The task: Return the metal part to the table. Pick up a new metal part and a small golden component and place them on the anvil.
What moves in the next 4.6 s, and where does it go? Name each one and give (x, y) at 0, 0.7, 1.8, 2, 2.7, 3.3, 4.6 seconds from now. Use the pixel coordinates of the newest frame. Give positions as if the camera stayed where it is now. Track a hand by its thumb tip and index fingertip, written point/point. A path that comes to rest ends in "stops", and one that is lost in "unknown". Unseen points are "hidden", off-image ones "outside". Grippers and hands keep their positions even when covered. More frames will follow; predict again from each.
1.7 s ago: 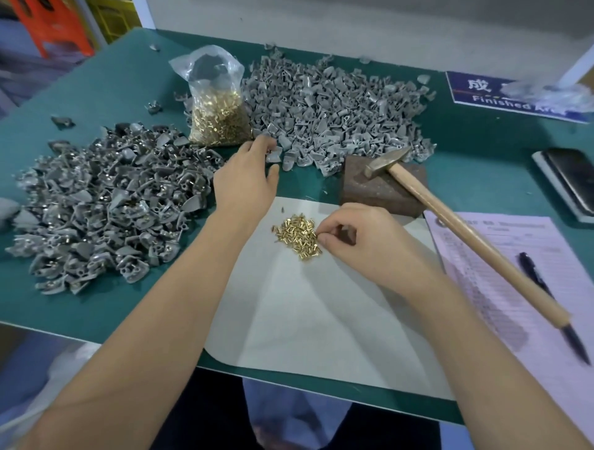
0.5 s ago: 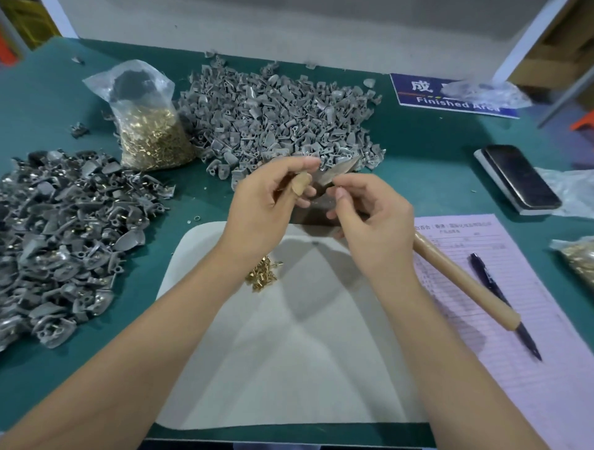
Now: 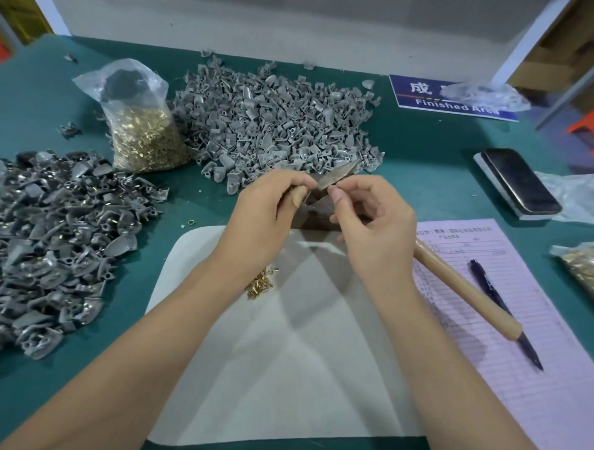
small gray metal part: (310, 188) (322, 203) (312, 203) stops
left hand: (299, 188)/(312, 182) (313, 201)/(310, 194) (305, 202)/(310, 197) stops
right hand: (337, 193)/(338, 188) (339, 195)/(336, 193) (322, 198)/(317, 202) (320, 200)/(317, 202) (321, 199)/(316, 202) stops

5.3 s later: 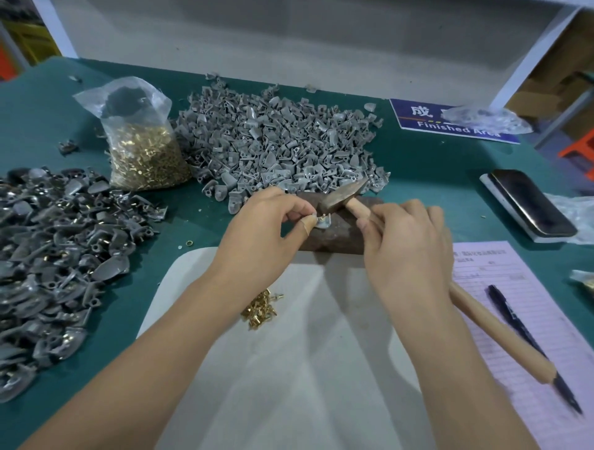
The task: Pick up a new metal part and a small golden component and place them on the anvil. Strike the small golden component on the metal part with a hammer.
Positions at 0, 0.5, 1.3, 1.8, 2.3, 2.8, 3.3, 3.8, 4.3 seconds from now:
wooden-handled hammer: (455, 293) (475, 295) (468, 306) (470, 310) (470, 306) (470, 309) (457, 300) (443, 288) (443, 288)
small gray metal part: (322, 222) (323, 220) (318, 219) (318, 218) (317, 219) (317, 218) (314, 215) (278, 225) (77, 281)
left hand: (312, 217)/(314, 216) (311, 218)/(312, 215) (308, 214)/(309, 214) (307, 214)/(309, 213) (308, 213)/(308, 211) (307, 211)/(306, 212) (304, 211)/(303, 213) (268, 227)/(269, 228) (49, 290)/(55, 267)
right hand: (366, 213)/(374, 211) (374, 204)/(373, 173) (373, 216)/(369, 182) (380, 210)/(378, 175) (372, 214)/(368, 180) (366, 216)/(363, 179) (378, 214)/(378, 198) (296, 227)/(289, 213) (98, 281)/(80, 270)

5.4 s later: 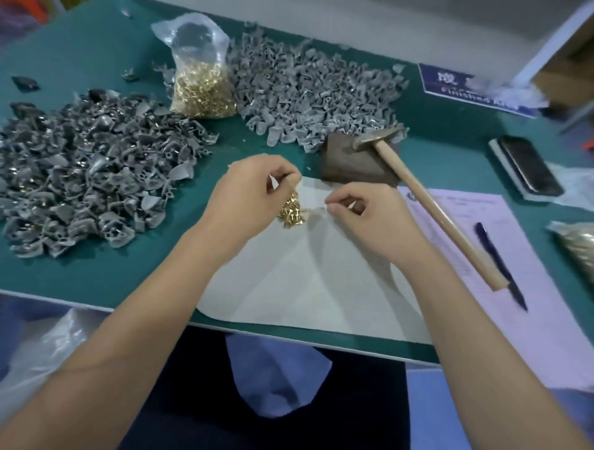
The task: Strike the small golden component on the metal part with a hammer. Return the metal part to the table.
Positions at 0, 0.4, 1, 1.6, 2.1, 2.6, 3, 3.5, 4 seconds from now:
small gray metal part: hidden hidden hidden hidden (315, 139) (338, 134) (348, 149) (340, 149) (341, 151)
small golden rivet: hidden (304, 207) (308, 203) (313, 199) hidden hidden hidden hidden hidden
left hand: (293, 177)/(297, 182) (303, 141)/(307, 147) (309, 133)/(313, 135) (311, 151)/(314, 139) (318, 141)/(318, 136) (335, 132)/(330, 127) (340, 152)/(343, 144) (336, 147)/(339, 143) (335, 146)/(339, 143)
right hand: (335, 206)/(328, 206) (308, 208)/(307, 209) (306, 201)/(313, 201) (315, 204)/(311, 195) (328, 181)/(331, 178) (378, 138)/(374, 123) (355, 132)/(354, 135) (344, 139)/(341, 145) (346, 138)/(341, 146)

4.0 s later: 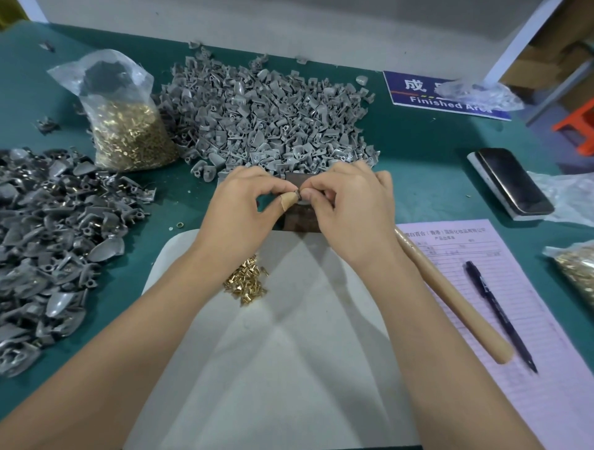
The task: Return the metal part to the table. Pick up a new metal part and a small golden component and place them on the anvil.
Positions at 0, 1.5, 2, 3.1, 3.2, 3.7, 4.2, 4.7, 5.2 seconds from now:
wooden-handled hammer: (418, 259) (418, 259) (418, 259) (461, 251) (390, 186) (449, 265) (436, 269) (437, 272) (440, 266)
right hand: (306, 184)/(302, 193) (308, 189)/(301, 197) (306, 187)/(302, 195) (371, 179)/(388, 173) (373, 173)/(390, 165) (347, 178)/(347, 161) (338, 183)/(334, 167) (343, 180)/(338, 158) (343, 187)/(339, 167)

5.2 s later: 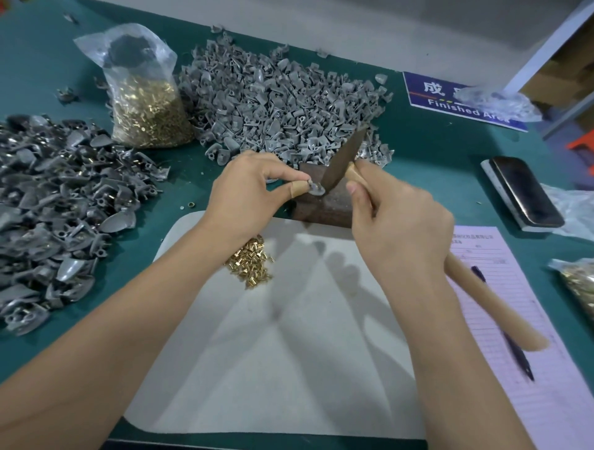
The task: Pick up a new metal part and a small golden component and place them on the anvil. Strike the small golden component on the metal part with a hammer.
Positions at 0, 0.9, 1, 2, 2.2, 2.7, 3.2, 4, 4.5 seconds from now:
wooden-handled hammer: (449, 264) (444, 268) (443, 265) (439, 266) (421, 248) stops
small gray metal part: (316, 188) (318, 188) (317, 189) (308, 173) (249, 198) (64, 233) hidden hidden hidden
left hand: (309, 182)/(310, 177) (309, 184)/(308, 184) (309, 184)/(306, 183) (293, 173)/(292, 175) (237, 200)/(239, 197) (54, 252)/(50, 238) (21, 244)/(15, 222) (235, 244)/(241, 247) (235, 226)/(241, 213)
right hand: (358, 179)/(354, 160) (358, 172)/(353, 150) (357, 175)/(354, 156) (360, 173)/(362, 176) (265, 199)/(261, 190) (73, 231)/(66, 230) (50, 225)/(36, 222) (245, 268)/(244, 265) (253, 219)/(249, 221)

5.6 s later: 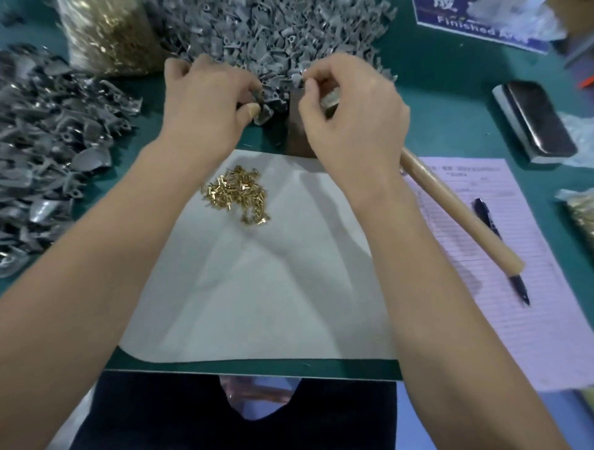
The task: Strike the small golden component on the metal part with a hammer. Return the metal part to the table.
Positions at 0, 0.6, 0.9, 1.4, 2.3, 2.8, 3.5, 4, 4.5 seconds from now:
small gray metal part: hidden hidden (245, 90) (301, 78) (301, 87) (316, 79) (314, 107) (312, 122) (302, 118)
left hand: (249, 94)/(251, 76) (242, 98)/(219, 98) (241, 82)/(234, 84) (281, 80)/(292, 65) (294, 75)/(305, 65) (299, 86)/(306, 70) (319, 96)/(306, 94) (303, 118)/(308, 113) (295, 117)/(302, 111)
right hand: (315, 74)/(308, 74) (299, 80)/(305, 98) (289, 86)/(294, 100) (326, 94)/(319, 84) (312, 92)/(308, 94) (325, 98)/(321, 74) (331, 95)/(325, 76) (316, 103)/(310, 95) (314, 112)/(304, 111)

